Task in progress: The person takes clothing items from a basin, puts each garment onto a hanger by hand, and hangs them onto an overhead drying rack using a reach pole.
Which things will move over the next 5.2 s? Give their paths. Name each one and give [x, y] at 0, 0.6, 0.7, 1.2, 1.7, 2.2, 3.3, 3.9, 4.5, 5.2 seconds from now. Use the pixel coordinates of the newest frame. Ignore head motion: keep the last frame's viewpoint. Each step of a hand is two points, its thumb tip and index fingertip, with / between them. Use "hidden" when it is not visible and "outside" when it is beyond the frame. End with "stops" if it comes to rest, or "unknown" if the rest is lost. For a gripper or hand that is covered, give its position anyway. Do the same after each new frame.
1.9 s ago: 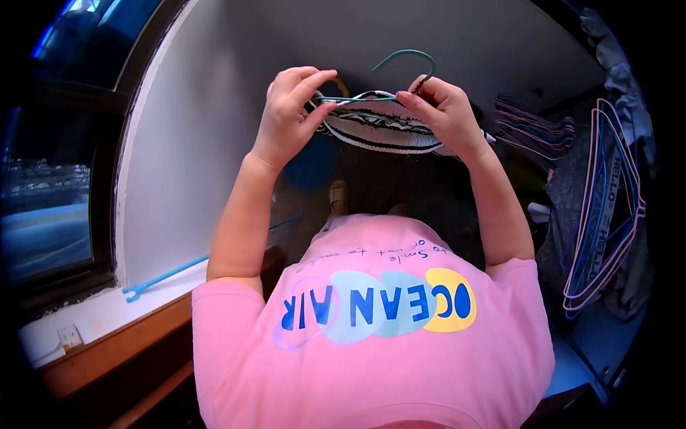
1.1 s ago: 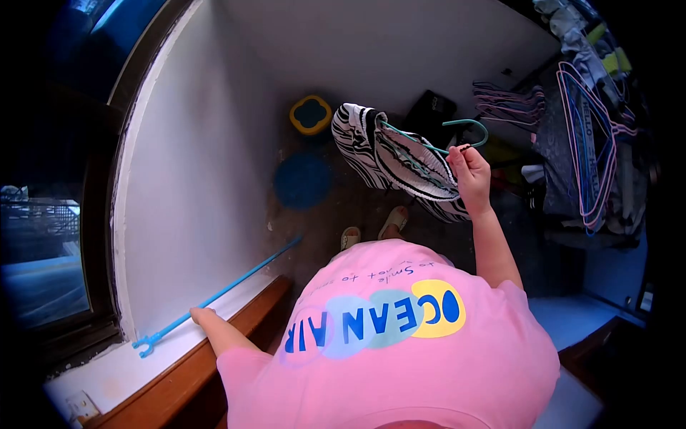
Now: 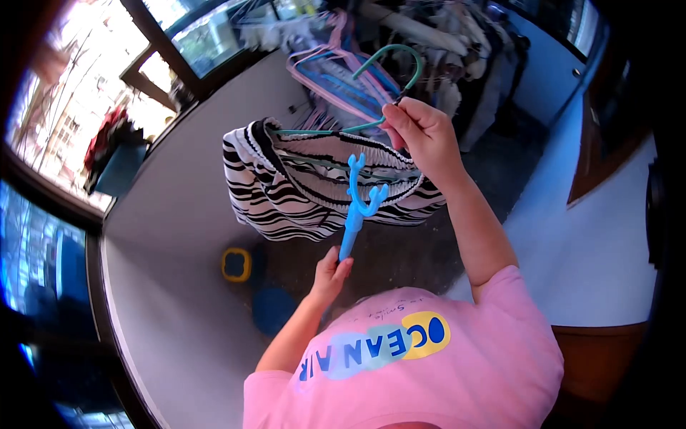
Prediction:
black and white striped shorts: [327, 188] [502, 144] [520, 113] [586, 62] hidden hidden hidden hidden hidden hidden
green hanger: [375, 120] [485, 49] [501, 14] hidden hidden hidden hidden hidden hidden hidden
blue reach pole: [349, 236] [495, 112] [510, 93] [577, 125] [585, 86] hidden [567, 18] [552, 12] outside outside
left hand: [348, 257]/[348, 262] [483, 128]/[480, 146] [521, 96]/[520, 118] [598, 138]/[599, 91] [522, 49]/[522, 22] outside outside outside outside outside
right hand: [384, 110]/[391, 130] [478, 184]/[495, 176] [457, 204]/[470, 196] [458, 243]/[453, 254] [560, 112]/[556, 121] unknown

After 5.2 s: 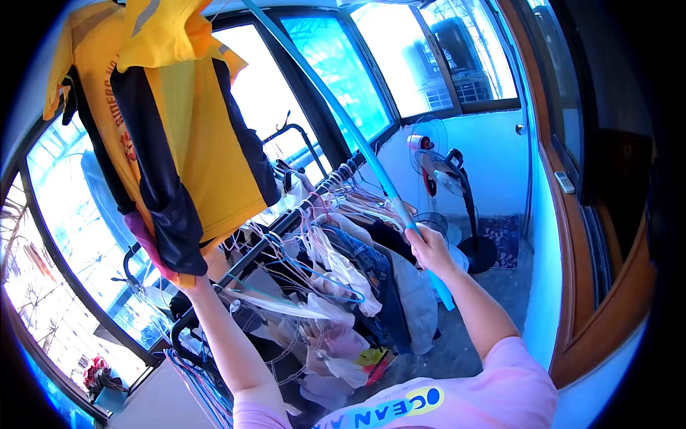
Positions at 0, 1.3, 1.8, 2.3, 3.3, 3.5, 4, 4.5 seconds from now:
blue reach pole: [359, 139] [411, 182] [455, 360] outside hidden hidden hidden hidden
yellow jersey with black and pink sides: [139, 139] [206, 176] [206, 176] hidden hidden hidden hidden hidden
pink hanger: hidden hidden [427, 246] outside outside outside outside outside
left hand: [166, 242]/[142, 230] [244, 266]/[268, 271] outside/[369, 400] outside unknown
right hand: [408, 230]/[409, 244] [395, 240]/[403, 249] [403, 414]/[406, 419] outside outside outside outside outside

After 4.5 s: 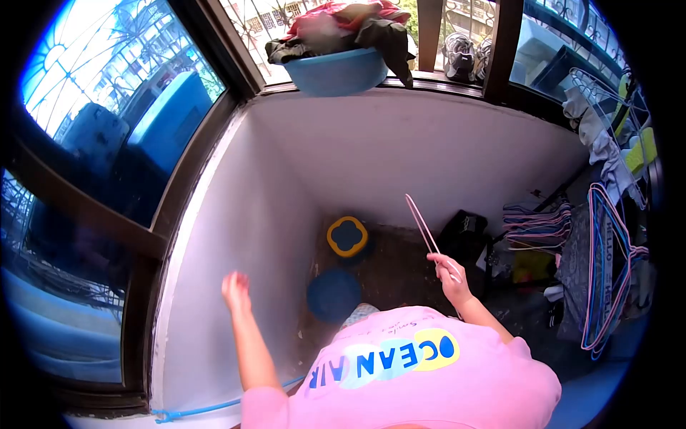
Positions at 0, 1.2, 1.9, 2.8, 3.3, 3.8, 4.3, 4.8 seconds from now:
pink hanger: [431, 241] [431, 237] [509, 170] [524, 264] [528, 253] [504, 242] [502, 238] [484, 213]
red shorts with white trim: [338, 19] outside [431, 172] [474, 228] [461, 221] [456, 238] [428, 213] [444, 238]
left hand: [233, 273]/[233, 271] outside [471, 136]/[474, 124] [436, 166]/[443, 174] [424, 139]/[431, 133] [440, 180]/[447, 182] [450, 206]/[466, 187] [440, 215]/[444, 193]
right hand: [441, 266]/[432, 260] [427, 258]/[423, 253] [499, 177]/[512, 160] [522, 235]/[520, 229] [511, 266]/[514, 258] [499, 251]/[504, 237] [475, 242]/[493, 246] [472, 206]/[480, 209]

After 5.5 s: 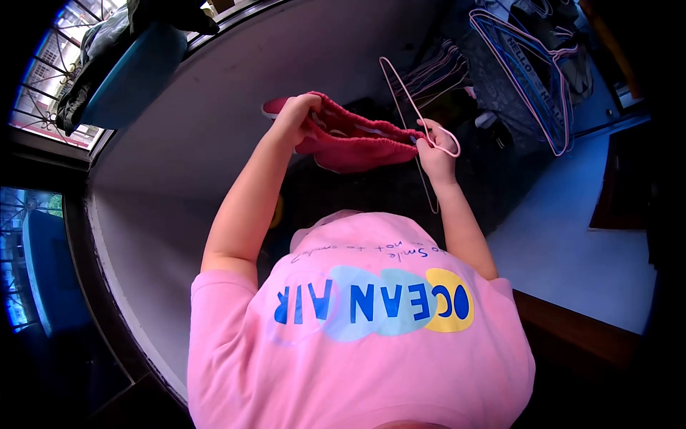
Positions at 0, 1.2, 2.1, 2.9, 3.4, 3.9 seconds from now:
blue reach pole: hidden hidden hidden outside [318, 417] outside
pink hanger: [420, 129] [411, 149] [372, 132] [371, 194] [363, 213] [384, 259]
red shorts with white trim: [354, 139] [403, 164] [426, 143] [339, 255] [341, 290] [373, 379]
left hand: [317, 106]/[321, 106] [367, 139]/[363, 121] [309, 136]/[292, 138] [244, 319]/[249, 315] [305, 419]/[312, 417] [257, 382]/[260, 381]
right hand: [422, 137]/[421, 128] [426, 156]/[418, 158] [476, 128]/[476, 122] [375, 193]/[375, 193] [375, 211]/[376, 212] [397, 256]/[397, 254]

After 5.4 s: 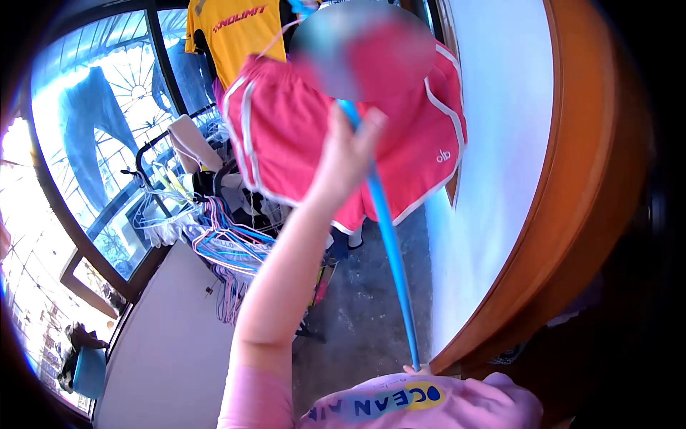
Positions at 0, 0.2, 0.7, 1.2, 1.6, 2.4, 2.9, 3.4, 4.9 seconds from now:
blue reach pole: [381, 204] [407, 213] [398, 108] [374, 41] [357, 43] [390, 157] [229, 385] hidden hidden
red shorts with white trim: [343, 134] [355, 93] [355, 22] outside outside [330, 9] hidden hidden hidden
left hand: [378, 114]/[364, 119] [412, 297]/[417, 233] [289, 330]/[292, 318] [297, 285]/[300, 285] [296, 284]/[299, 284] [299, 306]/[300, 306] [270, 401]/[220, 402] unknown
right hand: [400, 367]/[405, 373] [403, 325]/[408, 336] [397, 162]/[402, 174] [365, 45]/[370, 63] [348, 47]/[351, 58] [379, 116]/[377, 118] [300, 399]/[296, 397] [312, 425]/[305, 425] [50, 325]/[55, 325]

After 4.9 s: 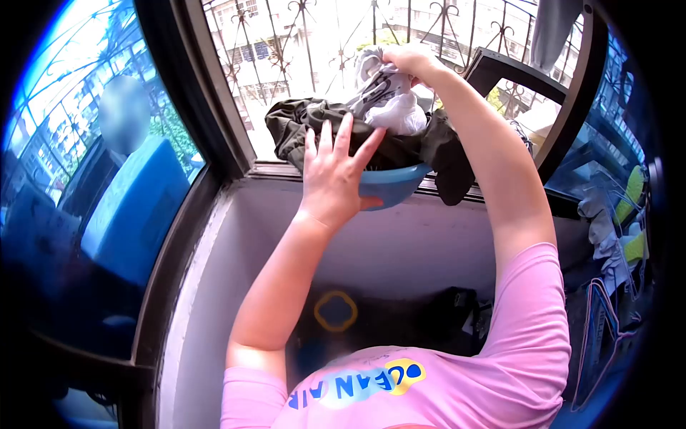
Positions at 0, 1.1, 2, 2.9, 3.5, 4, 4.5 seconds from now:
white T-shirt with small print: [384, 91] [592, 277] [514, 394] [512, 399] [500, 379] [514, 389] [486, 407]
left hand: [372, 193]/[383, 130] [374, 193]/[387, 137] [538, 328]/[532, 329] unknown

